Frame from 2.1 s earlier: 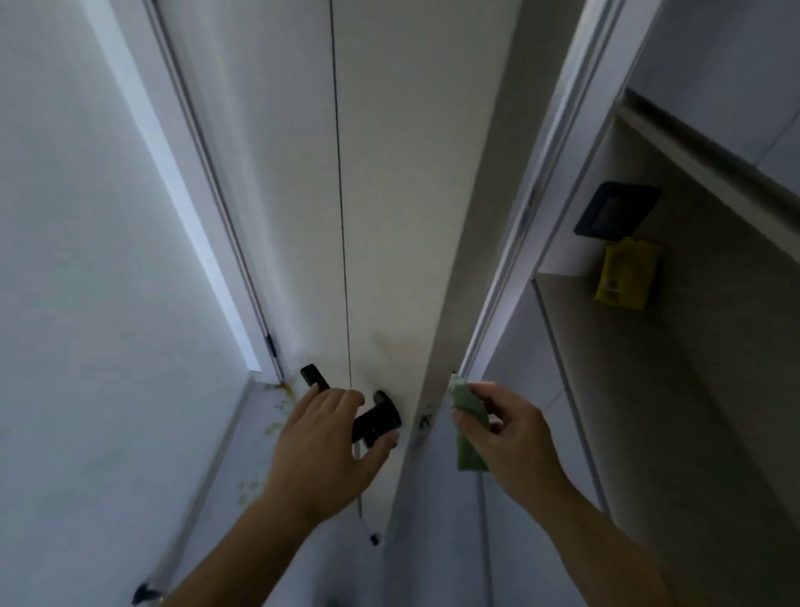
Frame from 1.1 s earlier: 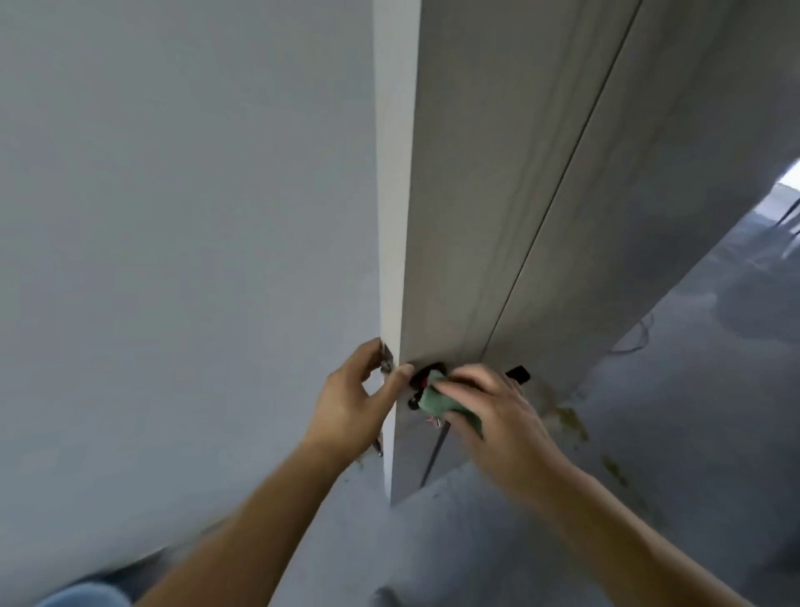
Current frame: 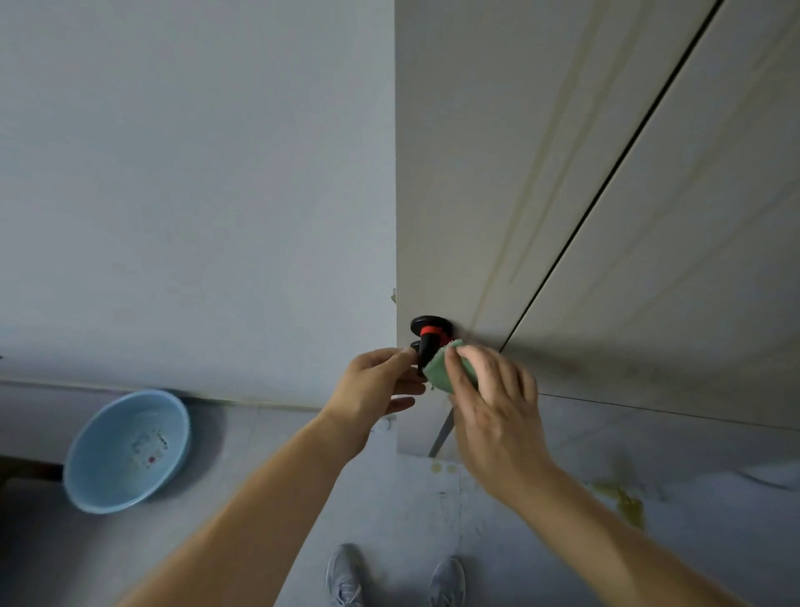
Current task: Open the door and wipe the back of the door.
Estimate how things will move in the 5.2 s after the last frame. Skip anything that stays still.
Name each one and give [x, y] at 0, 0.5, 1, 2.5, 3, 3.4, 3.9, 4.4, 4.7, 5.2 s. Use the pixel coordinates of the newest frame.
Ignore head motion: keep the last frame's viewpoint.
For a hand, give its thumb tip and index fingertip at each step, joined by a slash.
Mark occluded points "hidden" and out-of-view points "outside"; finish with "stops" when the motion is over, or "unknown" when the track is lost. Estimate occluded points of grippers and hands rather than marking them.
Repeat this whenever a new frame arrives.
green cleaning cloth: [449, 368] [462, 370] [524, 397] [583, 410] hidden hidden hidden hidden hidden hidden
left hand: [409, 353]/[423, 369] [427, 353]/[420, 364] [433, 354]/[422, 364] [446, 315]/[429, 301] unknown
right hand: [467, 395]/[456, 348] [477, 401]/[477, 354] [521, 380]/[517, 371] [610, 371]/[590, 407] unknown

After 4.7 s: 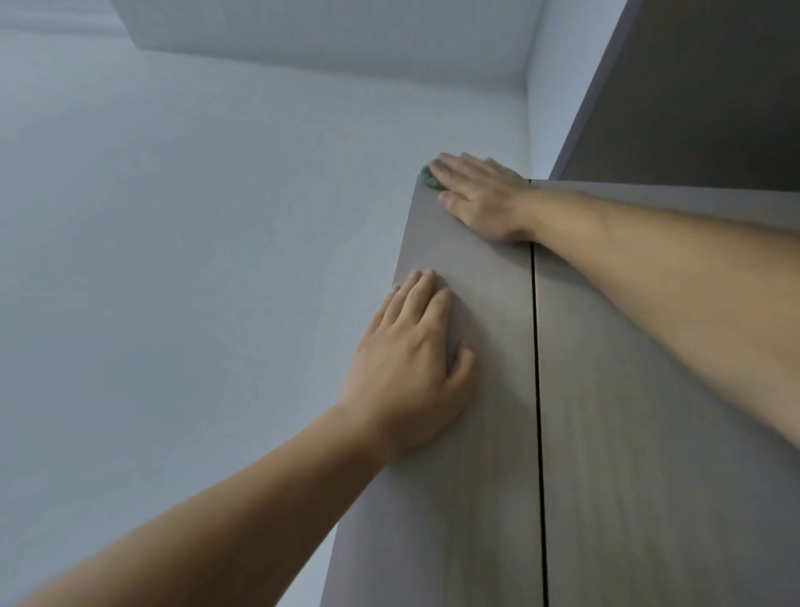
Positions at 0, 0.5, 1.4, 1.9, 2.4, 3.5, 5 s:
green cleaning cloth: [435, 176] [446, 217] [536, 210] [590, 185] [595, 222] [661, 215] outside
left hand: [470, 342]/[449, 280] [465, 349]/[444, 287] [506, 342]/[481, 280] [527, 338]/[499, 291] [621, 354]/[587, 293] [667, 362]/[620, 299] outside/[756, 324]
right hand: [438, 193]/[433, 157] [455, 246]/[437, 204] [538, 239]/[530, 194] [586, 211]/[589, 168] [593, 263]/[579, 210] [647, 247]/[650, 201] [795, 255]/[792, 198]

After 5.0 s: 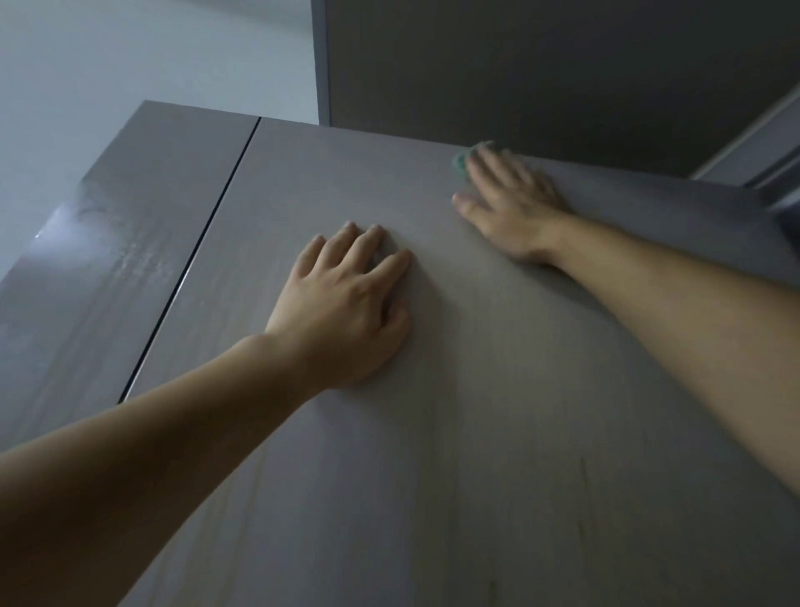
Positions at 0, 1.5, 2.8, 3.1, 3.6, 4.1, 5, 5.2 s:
green cleaning cloth: [474, 160] [600, 177] [750, 263] [746, 311] [733, 295] [692, 231] [537, 258] [528, 257]
left hand: [405, 300]/[400, 256] [561, 318]/[526, 269] [687, 351]/[642, 300] [692, 356]/[648, 299] [646, 373]/[605, 314] [576, 366]/[537, 306] [466, 386]/[443, 336] [456, 388]/[445, 331]
right hand: [451, 199]/[467, 151] [584, 206]/[593, 164] [777, 315]/[730, 249] [773, 383]/[717, 301] [758, 347]/[712, 282] [672, 265]/[679, 219] [528, 319]/[519, 253] [536, 308]/[521, 251]

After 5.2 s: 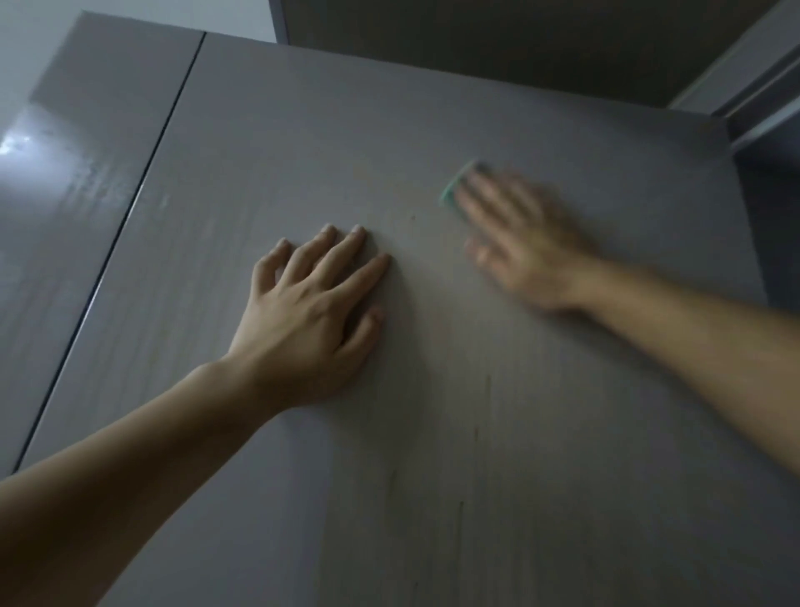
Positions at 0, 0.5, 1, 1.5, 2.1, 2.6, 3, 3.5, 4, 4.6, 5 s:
green cleaning cloth: [465, 188] [479, 133] [377, 176] [278, 222] [291, 126] [172, 175] [103, 162] outside outside [90, 188] outside
left hand: [378, 306]/[380, 257] [324, 305]/[316, 250] [307, 302]/[314, 249] [224, 299]/[228, 243] [142, 300]/[134, 222] [77, 319]/[87, 247] [19, 342]/[16, 267] outside outside outside outside
right hand: [467, 237]/[463, 182] [458, 171]/[480, 125] [369, 234]/[374, 171] [288, 297]/[273, 223] [263, 174]/[292, 118] [161, 247]/[184, 179] [74, 221]/[118, 158] outside outside [63, 257]/[112, 191] outside

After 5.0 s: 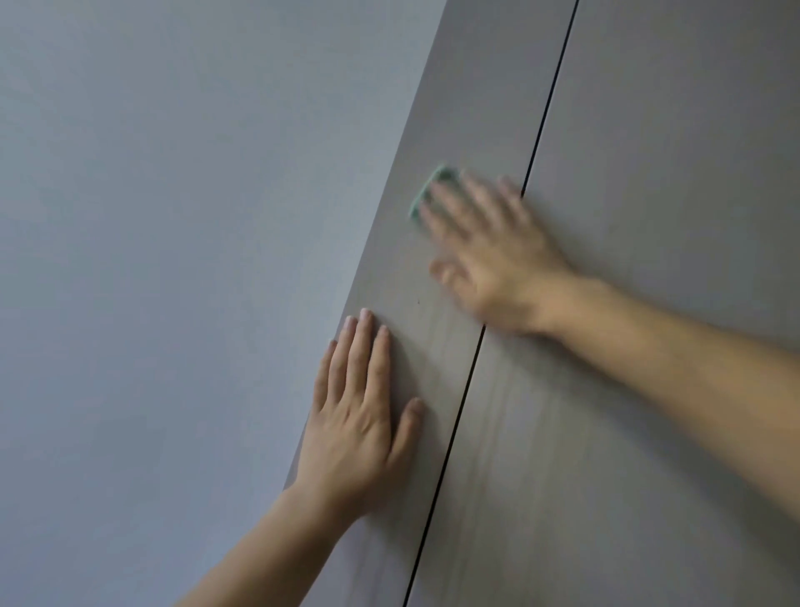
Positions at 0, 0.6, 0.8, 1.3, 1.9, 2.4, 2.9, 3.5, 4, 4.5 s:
green cleaning cloth: [435, 196] [467, 256] [489, 290] [548, 336] [700, 255] [690, 395] [781, 319] outside outside outside
left hand: [410, 392]/[376, 325] [413, 401]/[374, 328] [415, 400]/[381, 329] [466, 418]/[456, 348] [556, 432]/[540, 366] [621, 443]/[594, 373] [677, 445]/[660, 369] [665, 445]/[658, 371] [762, 461]/[733, 382] [752, 461]/[733, 380]
right hand: [433, 261]/[425, 200] [483, 314]/[461, 256] [491, 365]/[480, 290] [558, 411]/[540, 335] [664, 334]/[691, 257] [694, 484]/[679, 395] [764, 401]/[758, 320] [775, 214]/[783, 146] outside/[798, 326] outside

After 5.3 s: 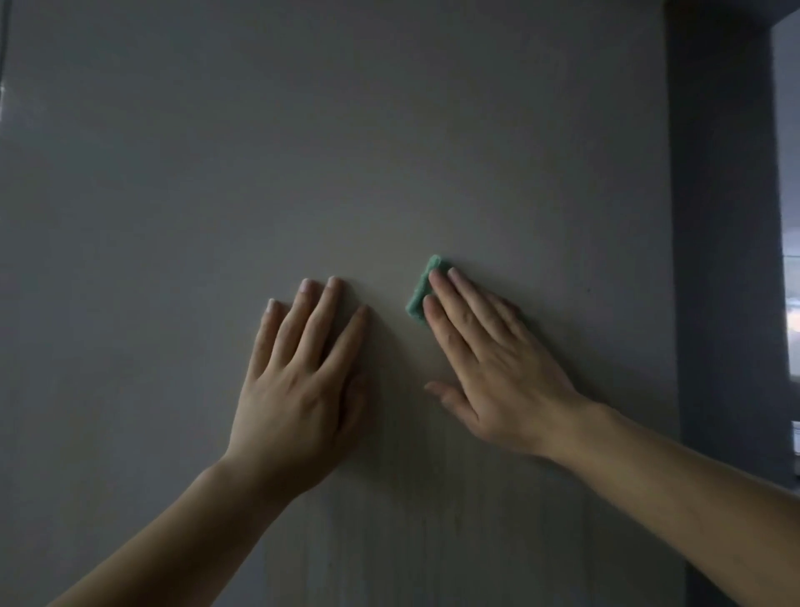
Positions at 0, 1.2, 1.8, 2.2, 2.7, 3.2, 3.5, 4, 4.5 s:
green cleaning cloth: [430, 288] [542, 335] [637, 292] [640, 317] [527, 368] [419, 453] [452, 302] [332, 406] [277, 408]
left hand: [361, 368]/[352, 308] [479, 384]/[470, 324] [461, 426]/[443, 363] [481, 466]/[478, 399] [419, 471]/[408, 397] [373, 478]/[370, 403] [295, 449]/[284, 382] [232, 453]/[212, 375] [182, 454]/[173, 382]
right hand: [430, 373]/[438, 289] [553, 409]/[539, 334] [603, 357]/[628, 291] [604, 383]/[630, 317] [502, 450]/[520, 374] [430, 545]/[410, 464] [413, 381]/[443, 305] [325, 502]/[322, 415] [291, 498]/[263, 418]

